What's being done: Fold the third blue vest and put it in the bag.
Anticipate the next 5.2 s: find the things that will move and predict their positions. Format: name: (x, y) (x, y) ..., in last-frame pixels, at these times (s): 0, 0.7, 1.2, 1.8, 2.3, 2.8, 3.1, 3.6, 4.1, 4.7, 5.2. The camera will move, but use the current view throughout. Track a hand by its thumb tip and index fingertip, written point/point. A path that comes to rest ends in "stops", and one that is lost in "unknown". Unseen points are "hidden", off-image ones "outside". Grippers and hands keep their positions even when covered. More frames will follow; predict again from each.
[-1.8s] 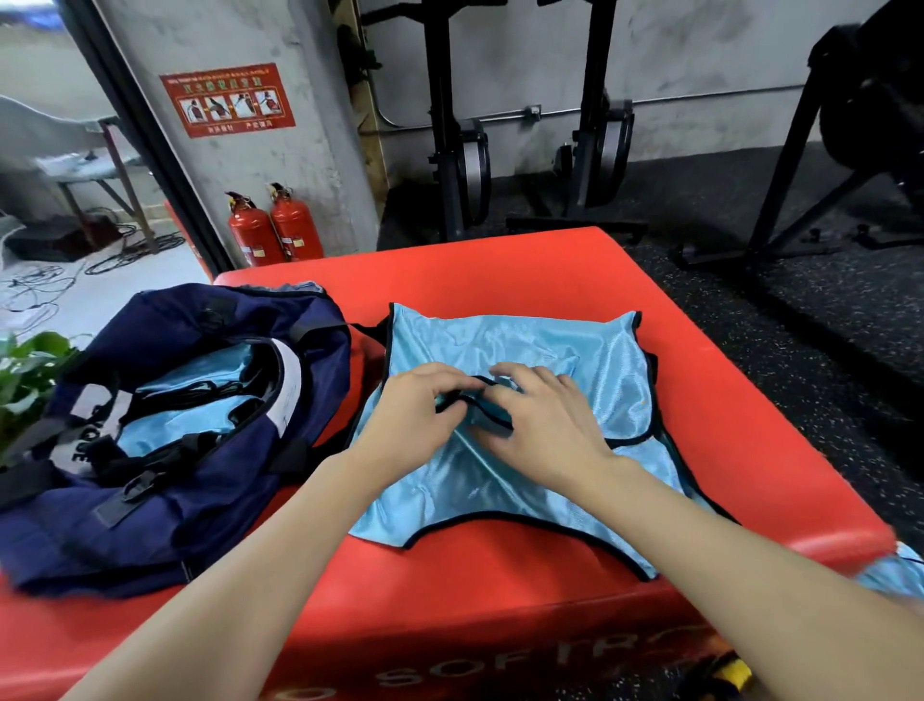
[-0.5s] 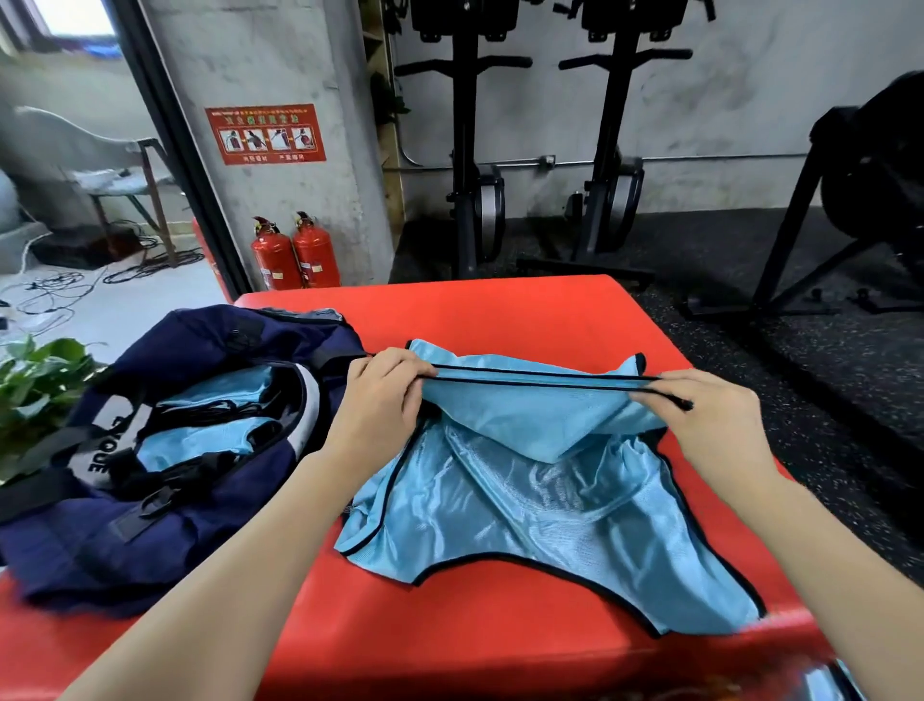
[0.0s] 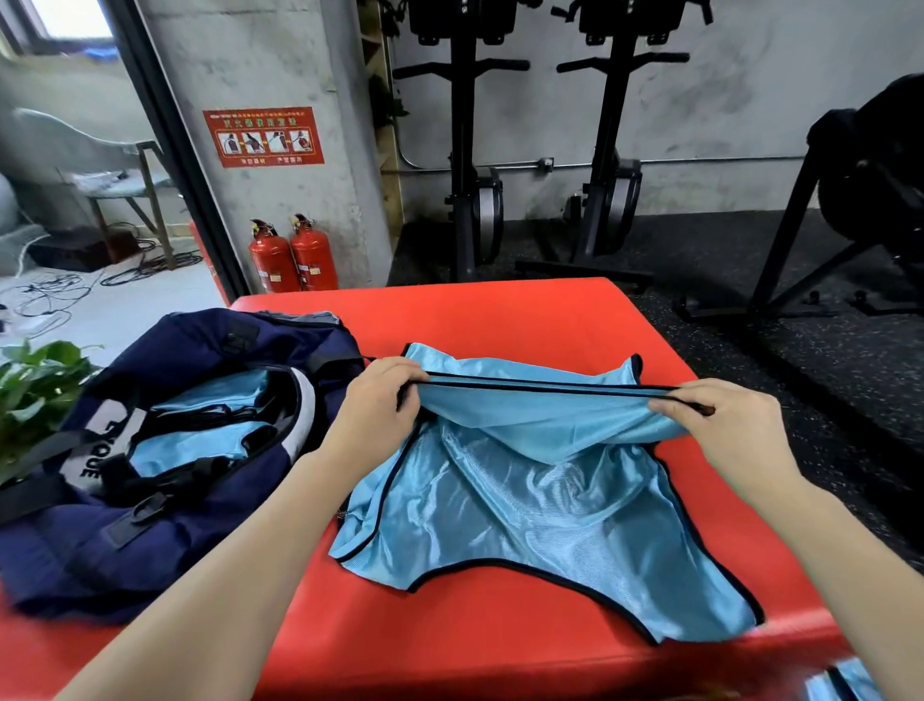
light blue vest with black trim: (537, 477) (544, 476) (593, 400) outside hidden hidden hidden hidden (761, 107) (597, 167) (572, 5)
left hand: (406, 389)/(422, 379) (423, 385)/(423, 382) (340, 55)/(347, 11) unknown
right hand: (660, 407)/(660, 403) (685, 394)/(693, 400) outside unknown

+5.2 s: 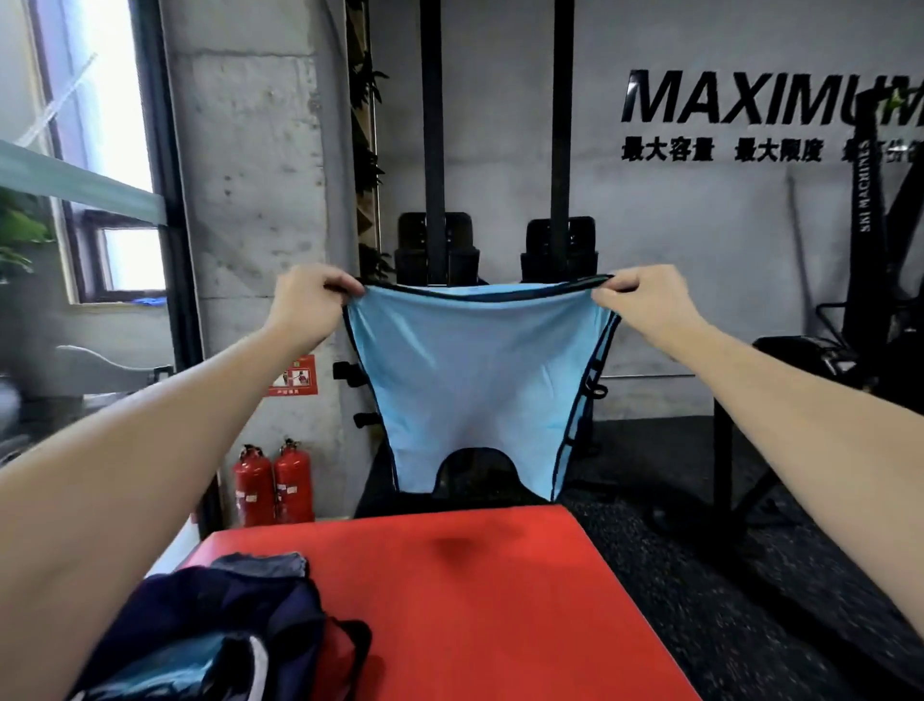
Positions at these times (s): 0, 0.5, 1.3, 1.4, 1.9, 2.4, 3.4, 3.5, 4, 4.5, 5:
light blue vest with black trim: (479, 383) outside outside outside outside outside outside outside outside outside outside
left hand: (333, 296)/(362, 294) outside outside outside/(398, 695) outside/(401, 689) outside/(393, 669) (383, 666)/(388, 623) (382, 648)/(386, 612) outside outside outside/(452, 695)
right hand: (601, 297)/(605, 305) outside outside outside/(659, 696) outside (637, 700)/(639, 678) (627, 662)/(634, 645) (629, 649)/(634, 633) outside outside outside

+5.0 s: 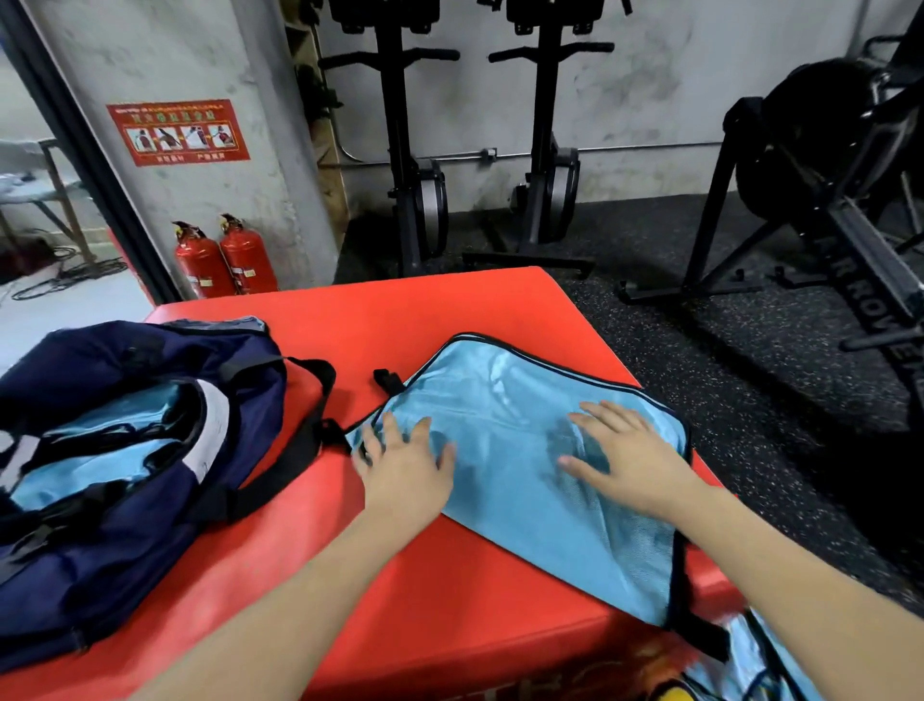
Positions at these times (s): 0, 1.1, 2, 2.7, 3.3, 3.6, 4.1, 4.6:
light blue vest with black trim: (531, 463) (530, 467) (538, 489) (545, 555) (530, 512) (519, 503) (528, 505) (529, 503)
left hand: (448, 445)/(423, 419) (498, 440)/(465, 401) (507, 676)/(492, 590) (441, 614)/(436, 617) (407, 438)/(405, 425) (408, 443)/(402, 428) (483, 481)/(488, 461) (487, 476)/(465, 432)
right hand: (564, 457)/(571, 413) (591, 496)/(585, 436) (655, 636)/(643, 544) (694, 606)/(709, 610) (620, 428)/(619, 438) (593, 432)/(597, 420) (583, 426)/(594, 434) (593, 407)/(608, 425)

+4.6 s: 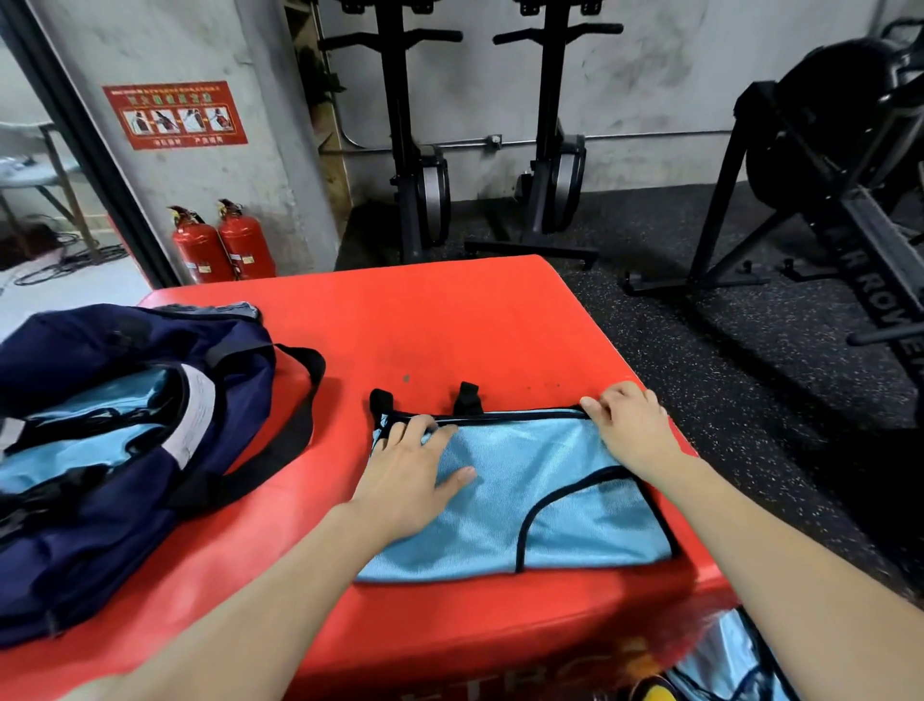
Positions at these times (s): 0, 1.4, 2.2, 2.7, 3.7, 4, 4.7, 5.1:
light blue vest with black trim: (517, 494) (487, 472) (465, 496) (475, 542) (486, 484) stops
left hand: (473, 466)/(453, 422) (391, 433)/(394, 394) (435, 631)/(435, 544) (398, 677)/(424, 651) (410, 448)/(415, 435) (417, 451)/(416, 433) (424, 451)/(425, 417) (407, 451)/(419, 428)
right hand: (585, 399)/(601, 417) (533, 471)/(552, 432) (525, 606)/(525, 541) (594, 653)/(568, 625) (510, 433)/(540, 445) (496, 455)/(518, 458) (533, 440)/(572, 409) (511, 463)/(510, 412)

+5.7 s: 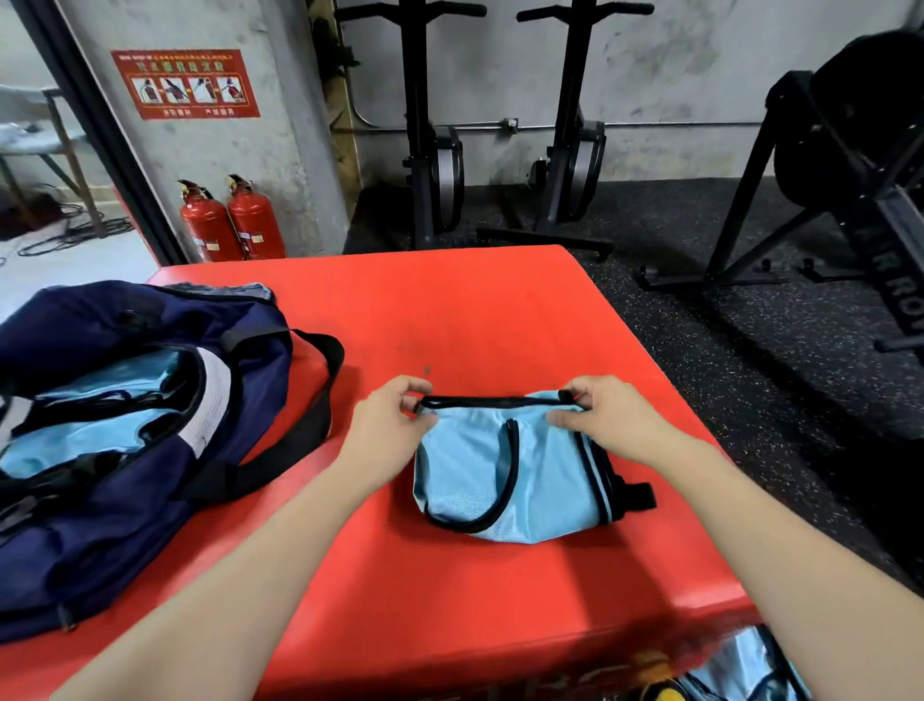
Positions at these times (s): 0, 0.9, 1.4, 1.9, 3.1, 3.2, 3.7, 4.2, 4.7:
light blue vest with black trim: (513, 467) (508, 465) (499, 462) (495, 459) (442, 477) (444, 485) (469, 523) (462, 509) (436, 471)
left hand: (431, 416)/(434, 392) (422, 437)/(428, 445) (459, 530)/(450, 486) (419, 534)/(437, 483) (401, 550)/(413, 528) (397, 548)/(410, 523) (417, 504)/(405, 498) (424, 487)/(430, 444) (442, 479)/(430, 475)
right hand: (542, 420)/(564, 419) (473, 485)/(467, 458) (479, 475)/(468, 446) (463, 469)/(502, 423) (451, 558)/(456, 539) (471, 585)/(472, 529) (524, 498)/(524, 503) (493, 463)/(493, 461) (487, 462)/(505, 432)

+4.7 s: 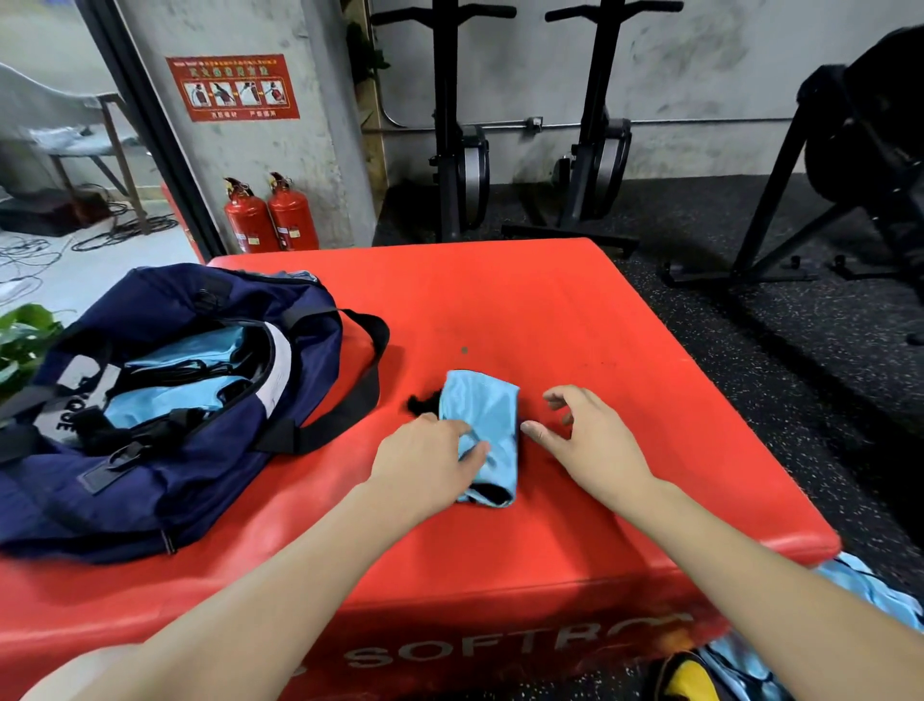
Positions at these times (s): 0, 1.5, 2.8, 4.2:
light blue vest with black trim: (479, 434) (443, 422) (112, 327) (142, 333)
left hand: (486, 440)/(473, 439) (425, 420)/(433, 387) (172, 357)/(190, 345) (184, 339)/(171, 321)
right hand: (525, 427)/(541, 402) (490, 420)/(487, 396) (190, 335)/(188, 342) (180, 375)/(209, 287)

